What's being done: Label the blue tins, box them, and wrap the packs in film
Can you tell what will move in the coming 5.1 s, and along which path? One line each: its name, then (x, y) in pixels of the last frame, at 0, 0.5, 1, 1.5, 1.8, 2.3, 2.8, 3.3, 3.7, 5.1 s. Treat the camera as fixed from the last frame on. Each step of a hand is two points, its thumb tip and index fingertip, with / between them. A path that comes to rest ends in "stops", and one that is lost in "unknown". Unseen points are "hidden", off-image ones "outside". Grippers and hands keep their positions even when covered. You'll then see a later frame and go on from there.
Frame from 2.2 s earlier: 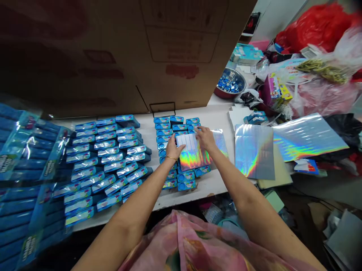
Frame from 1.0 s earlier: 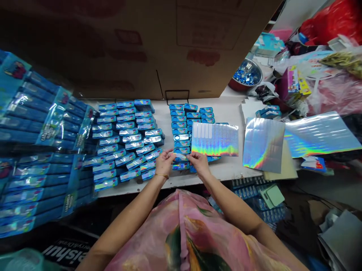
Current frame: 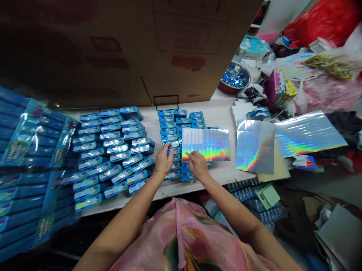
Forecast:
holographic sticker sheet: (206, 145) (205, 151) (204, 150) (204, 149) (210, 151) (210, 151) (210, 151) (207, 154) (208, 154) (222, 162)
holographic label strip: hidden hidden hidden (204, 139) (183, 152) (168, 160) (168, 159) hidden hidden hidden
left hand: (173, 149)/(173, 142) (197, 142)/(192, 132) (196, 141)/(193, 131) (193, 138)/(193, 133) (178, 150)/(176, 145) (160, 159)/(159, 152) (160, 163)/(162, 155) (197, 143)/(194, 136) (197, 140)/(196, 140) (161, 152)/(160, 147)
right hand: (191, 157)/(186, 152) (206, 137)/(203, 136) (204, 138)/(202, 133) (209, 140)/(209, 143) (189, 151)/(189, 152) (174, 158)/(173, 160) (174, 165)/(171, 158) (210, 136)/(206, 132) (216, 141)/(214, 142) (175, 150)/(175, 151)

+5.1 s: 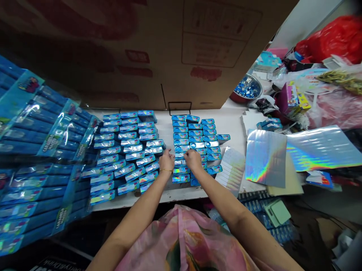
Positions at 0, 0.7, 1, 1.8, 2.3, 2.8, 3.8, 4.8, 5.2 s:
holographic sticker sheet: (232, 170) (231, 172) (234, 173) (215, 173) (207, 174) (206, 167) (207, 163) (207, 169) (208, 168)
holographic label strip: hidden hidden hidden hidden hidden (209, 149) (178, 149) hidden hidden
left hand: (172, 155)/(171, 150) (186, 155)/(187, 153) (212, 161)/(211, 159) (216, 151)/(214, 147) (209, 155)/(209, 148) (195, 150)/(195, 145) (171, 148)/(174, 143) (201, 153)/(199, 153) (200, 148)/(199, 147)
right hand: (186, 154)/(186, 155) (231, 155)/(225, 152) (237, 159)/(236, 162) (221, 150)/(214, 146) (213, 150)/(208, 147) (215, 148)/(214, 150) (183, 147)/(184, 149) (208, 149)/(205, 147) (215, 145)/(214, 147)

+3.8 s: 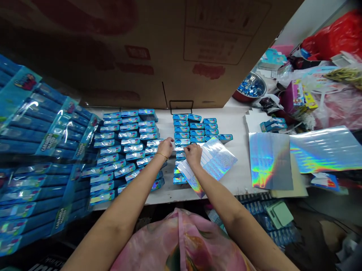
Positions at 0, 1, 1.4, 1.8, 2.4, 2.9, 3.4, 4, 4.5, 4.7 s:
holographic label strip: hidden hidden (213, 147) (192, 145) (179, 142) hidden hidden hidden hidden hidden
holographic label strip: hidden hidden hidden hidden hidden hidden hidden (201, 143) (178, 136) (178, 136)
left hand: (172, 148)/(175, 143) (203, 153)/(200, 153) (202, 149)/(201, 147) (189, 146)/(186, 141) (171, 141)/(171, 136) (188, 141)/(187, 138) (203, 148)/(201, 149) (196, 145)/(193, 139) (171, 136)/(169, 133) (170, 136)/(170, 132)
right hand: (185, 147)/(186, 149) (210, 149)/(207, 147) (218, 146)/(217, 148) (198, 142)/(200, 144) (185, 140)/(185, 141) (200, 138)/(195, 133) (217, 149)/(214, 148) (206, 139)/(208, 141) (184, 134)/(184, 137) (184, 134)/(184, 136)

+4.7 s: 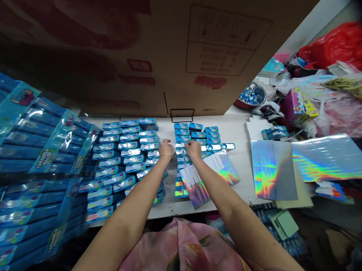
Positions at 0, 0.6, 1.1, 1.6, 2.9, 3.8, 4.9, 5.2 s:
holographic sticker sheet: (210, 176) (210, 176) (211, 178) (209, 179) (202, 179) stops
holographic label strip: hidden hidden hidden hidden (194, 152) (179, 138) hidden hidden
left hand: (172, 145)/(172, 141) (191, 148)/(189, 144) (205, 157)/(204, 158) (206, 157)/(204, 158) (185, 149)/(185, 147) (174, 139)/(172, 133) (209, 157)/(207, 158) (210, 157)/(207, 158)
right hand: (186, 144)/(186, 146) (205, 145)/(201, 141) (224, 158)/(221, 157) (219, 157)/(216, 154) (201, 149)/(202, 151) (186, 136)/(185, 138) (224, 158)/(221, 156) (233, 159)/(230, 158)

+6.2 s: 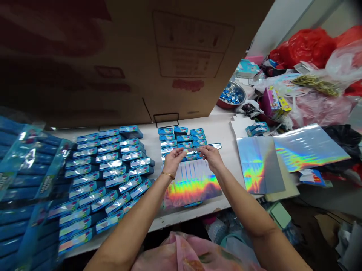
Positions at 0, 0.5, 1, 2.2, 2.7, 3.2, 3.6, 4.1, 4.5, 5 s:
holographic sticker sheet: (191, 182) (191, 182) (191, 182) (195, 179) (193, 180) (194, 184) (202, 204) (199, 214) (193, 204) (198, 199)
holographic label strip: (192, 153) (162, 136) (165, 138) hidden hidden hidden hidden hidden hidden hidden
left hand: (184, 150)/(184, 149) (156, 136)/(154, 133) (158, 139)/(158, 136) (172, 188)/(161, 170) (175, 186)/(172, 178) (177, 188)/(168, 169) (185, 197)/(183, 175) (172, 195)/(176, 193) (160, 190)/(162, 186) (163, 205)/(167, 203)
right hand: (199, 148)/(199, 149) (169, 133)/(168, 135) (170, 137)/(168, 134) (221, 182)/(220, 176) (219, 181)/(217, 173) (219, 181)/(225, 168) (180, 207)/(180, 185) (216, 212)/(214, 183) (230, 217)/(229, 186) (222, 207)/(221, 184)

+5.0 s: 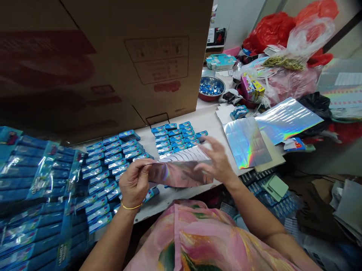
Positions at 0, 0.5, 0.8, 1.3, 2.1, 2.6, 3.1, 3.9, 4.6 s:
holographic sticker sheet: (181, 168) (173, 170) (183, 170) (192, 168) (184, 165) (184, 165) (184, 165) (184, 165) (208, 163)
row of blue tins: (162, 143) (162, 143) (162, 143) (162, 143) (162, 143) (162, 143) (162, 143) (162, 143) (167, 160)
holographic label strip: hidden hidden hidden hidden (156, 142) (152, 133) (152, 130) (153, 130) hidden
left hand: (149, 166)/(152, 165) (149, 160)/(151, 161) (153, 153)/(153, 158) (168, 151)/(168, 155) (153, 149)/(155, 149) (147, 133)/(145, 130) (148, 131)/(146, 129) (150, 133)/(150, 130) (170, 138)/(166, 131)
right hand: (195, 166)/(194, 152) (189, 159)/(188, 162) (209, 147)/(212, 152) (178, 146)/(175, 145) (158, 137)/(159, 139) (156, 128)/(156, 129) (158, 128)/(156, 128) (157, 129)/(156, 130) (200, 138)/(200, 140)

